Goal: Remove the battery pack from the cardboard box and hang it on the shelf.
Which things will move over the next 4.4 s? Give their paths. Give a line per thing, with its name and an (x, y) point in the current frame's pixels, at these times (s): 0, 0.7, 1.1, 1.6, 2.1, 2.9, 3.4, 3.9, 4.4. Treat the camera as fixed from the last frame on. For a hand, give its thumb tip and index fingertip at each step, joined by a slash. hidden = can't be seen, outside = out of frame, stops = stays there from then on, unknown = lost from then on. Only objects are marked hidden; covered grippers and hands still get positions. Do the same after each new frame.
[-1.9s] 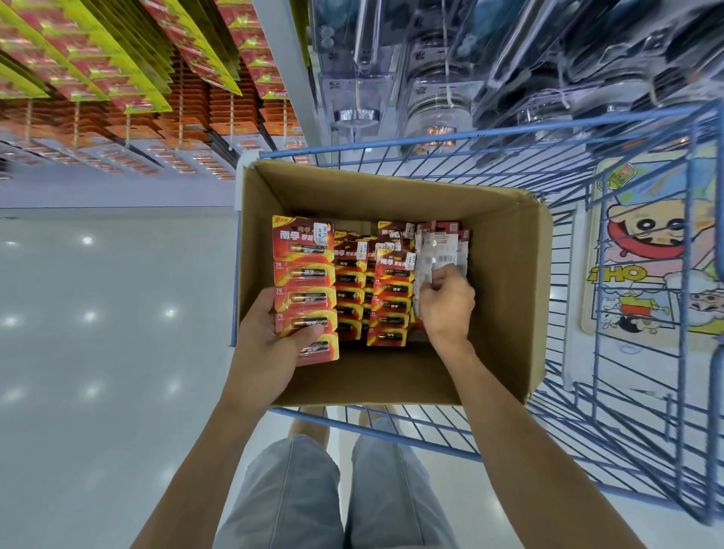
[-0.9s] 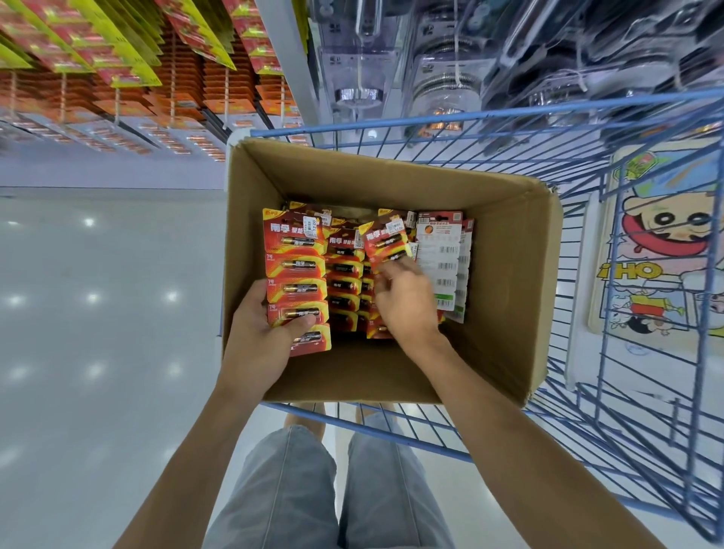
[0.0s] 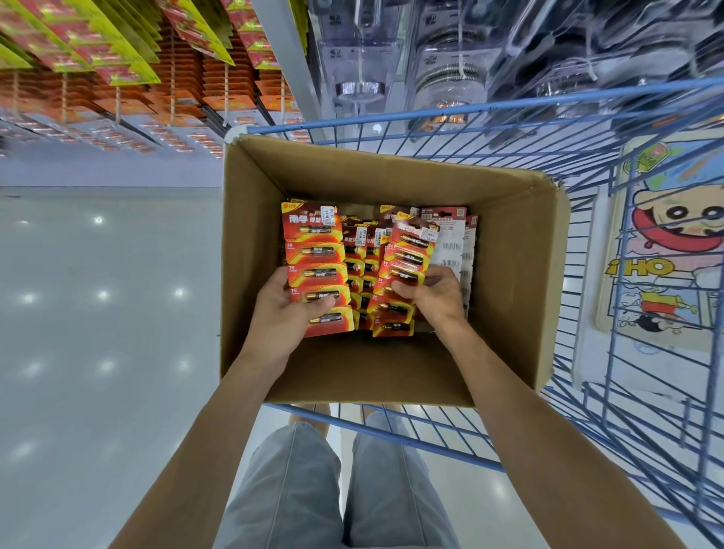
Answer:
red and yellow battery pack: (317, 268) (320, 268) (384, 268) (450, 278) (455, 282) outside hidden hidden hidden
red and yellow battery pack: (402, 269) (374, 266) (375, 266) (375, 266) (379, 273) outside hidden hidden hidden
left hand: (335, 296)/(316, 266) (337, 295)/(319, 267) (398, 304)/(388, 269) (376, 273)/(343, 262) (380, 278)/(372, 274) outside unknown
right hand: (396, 283)/(421, 271) (392, 281)/(396, 266) (392, 272)/(387, 262) (454, 283)/(458, 272) (459, 288)/(461, 274) outside unknown

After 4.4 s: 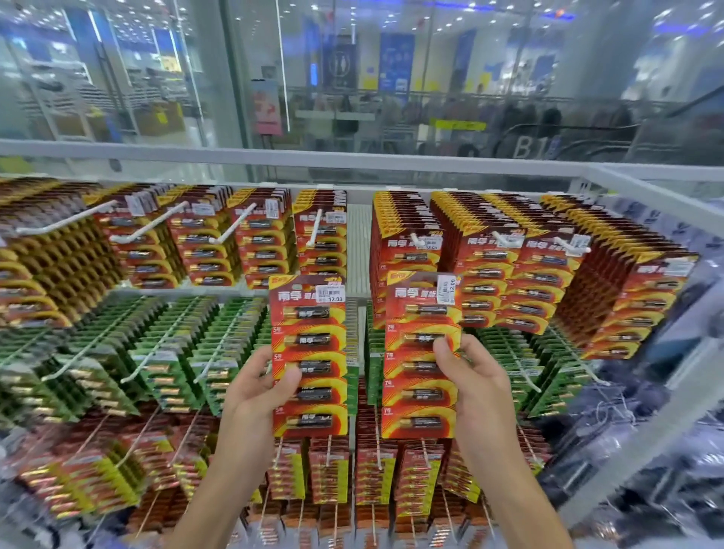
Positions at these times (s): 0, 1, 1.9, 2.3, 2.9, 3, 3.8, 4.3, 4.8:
red and yellow battery pack: (421, 354) (420, 313) (410, 293) (408, 283) stops
red and yellow battery pack: (309, 354) (309, 359) (303, 327) (315, 312) (320, 283) (321, 278) (324, 258) stops
left hand: (302, 372)/(305, 350) (298, 374)/(304, 352) (294, 336)/(290, 315) (301, 324)/(303, 305) (310, 290)/(308, 280) (309, 288)/(312, 276) (314, 269)/(312, 286) (293, 343)/(283, 330) (302, 456)/(287, 425)
right hand: (436, 345)/(423, 337) (430, 290)/(419, 293) (415, 282)/(405, 289) (429, 318)/(433, 306) (369, 361)/(374, 342) (365, 362)/(371, 342) (366, 366)/(373, 350) (348, 397)/(361, 374) (385, 480)/(392, 443)

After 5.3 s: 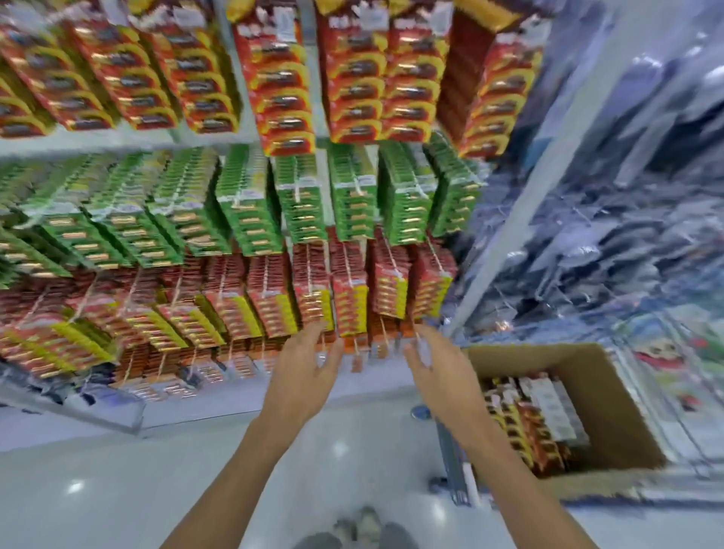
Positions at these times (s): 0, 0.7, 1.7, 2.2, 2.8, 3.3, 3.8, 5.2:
red and yellow battery pack: hidden hidden (465, 412) (470, 410) (522, 388) (537, 351) (445, 325) (91, 150)
red and yellow battery pack: hidden hidden (512, 411) (510, 411) (568, 394) (599, 342) (504, 311) (193, 143)
left hand: (343, 343)/(331, 324) (521, 408)/(505, 385) (480, 423)/(461, 418) (482, 425)/(457, 415) (526, 395)/(518, 381) (542, 366)/(535, 343) (457, 335)/(427, 316) (69, 144)/(61, 128)
right hand: (410, 346)/(413, 334) (558, 426)/(564, 415) (501, 428)/(508, 422) (505, 425)/(508, 423) (574, 387)/(562, 381) (616, 334)/(598, 327) (517, 299)/(496, 292) (138, 96)/(197, 100)

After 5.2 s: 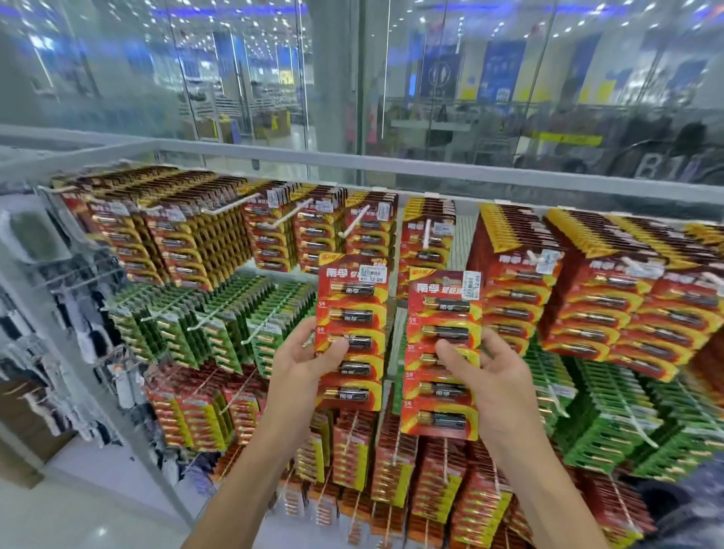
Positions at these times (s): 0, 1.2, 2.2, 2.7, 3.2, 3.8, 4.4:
red and yellow battery pack: (351, 332) (342, 298) (368, 253) (366, 248) (367, 249) (367, 249) hidden
red and yellow battery pack: (442, 353) (425, 319) (430, 272) (429, 269) stops
left hand: (349, 335)/(340, 312) (331, 299)/(335, 286) (362, 254)/(357, 249) (359, 257)/(342, 255) (341, 307)/(334, 288) (357, 410)/(356, 378) outside
right hand: (440, 331)/(450, 310) (419, 297)/(427, 290) (425, 256)/(434, 255) (428, 268)/(431, 282) (411, 325)/(435, 315) (424, 427)/(453, 403) outside

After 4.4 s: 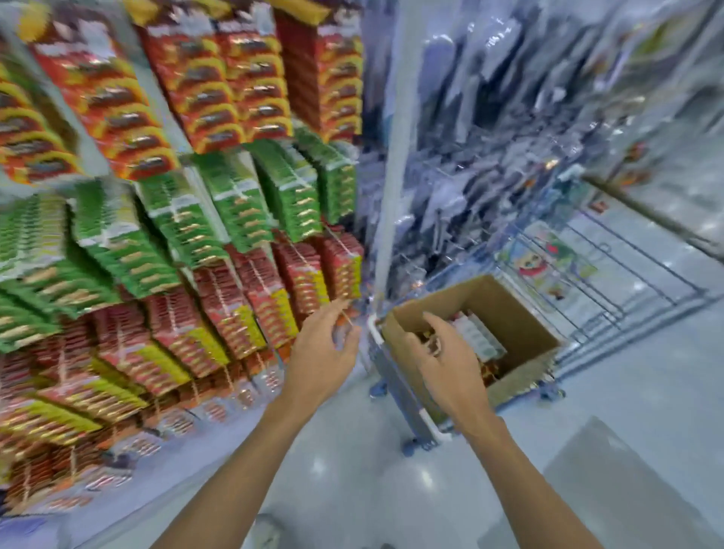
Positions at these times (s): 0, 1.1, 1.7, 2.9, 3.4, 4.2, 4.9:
red and yellow battery pack: hidden hidden (448, 362) (456, 332) (466, 282) (303, 252) (50, 254)
red and yellow battery pack: hidden (478, 334) (470, 351) (488, 320) (492, 263) (359, 228) (148, 215)
left hand: (362, 331)/(349, 312) (453, 334)/(438, 330) (459, 365)/(433, 367) (470, 332)/(452, 326) (472, 282)/(454, 275) (313, 256)/(287, 239) (63, 260)/(30, 233)
right hand: (414, 335)/(427, 313) (485, 341)/(488, 339) (472, 357)/(477, 352) (492, 324)/(483, 317) (500, 261)/(485, 257) (362, 224)/(351, 217) (136, 209)/(129, 195)

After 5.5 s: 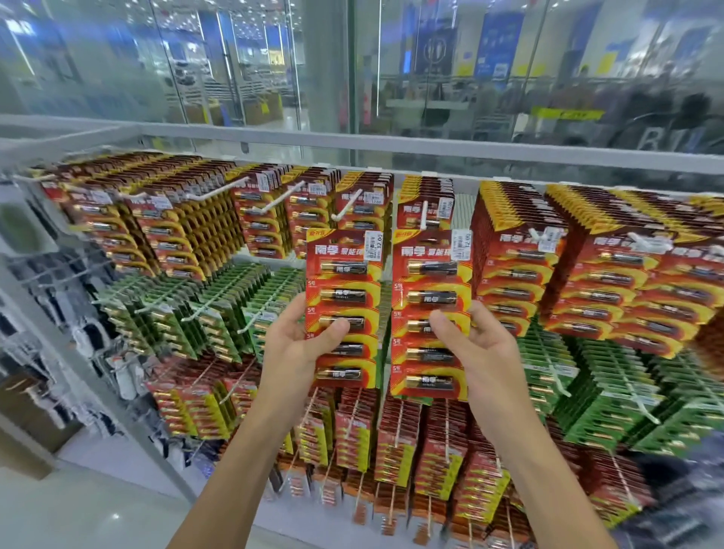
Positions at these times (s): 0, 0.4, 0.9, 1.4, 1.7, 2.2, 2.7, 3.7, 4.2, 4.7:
red and yellow battery pack: (343, 308) (313, 277) (321, 269) (334, 257) (343, 242) (350, 231) (350, 229) (356, 240) hidden hidden
red and yellow battery pack: (431, 315) (398, 288) (401, 282) (402, 272) (409, 259) (413, 249) (412, 248) (421, 250) hidden hidden
left hand: (348, 324)/(341, 295) (327, 293)/(326, 270) (335, 283)/(333, 264) (348, 267)/(347, 251) (353, 252)/(350, 240) (356, 243)/(351, 243) (352, 267)/(341, 264) (412, 436)/(410, 404) outside outside
right hand: (439, 314)/(451, 280) (411, 293)/(416, 276) (414, 295)/(431, 274) (416, 279)/(418, 271) (416, 256)/(418, 250) (418, 248)/(418, 250) (418, 277)/(425, 279) (494, 493)/(525, 466) outside outside

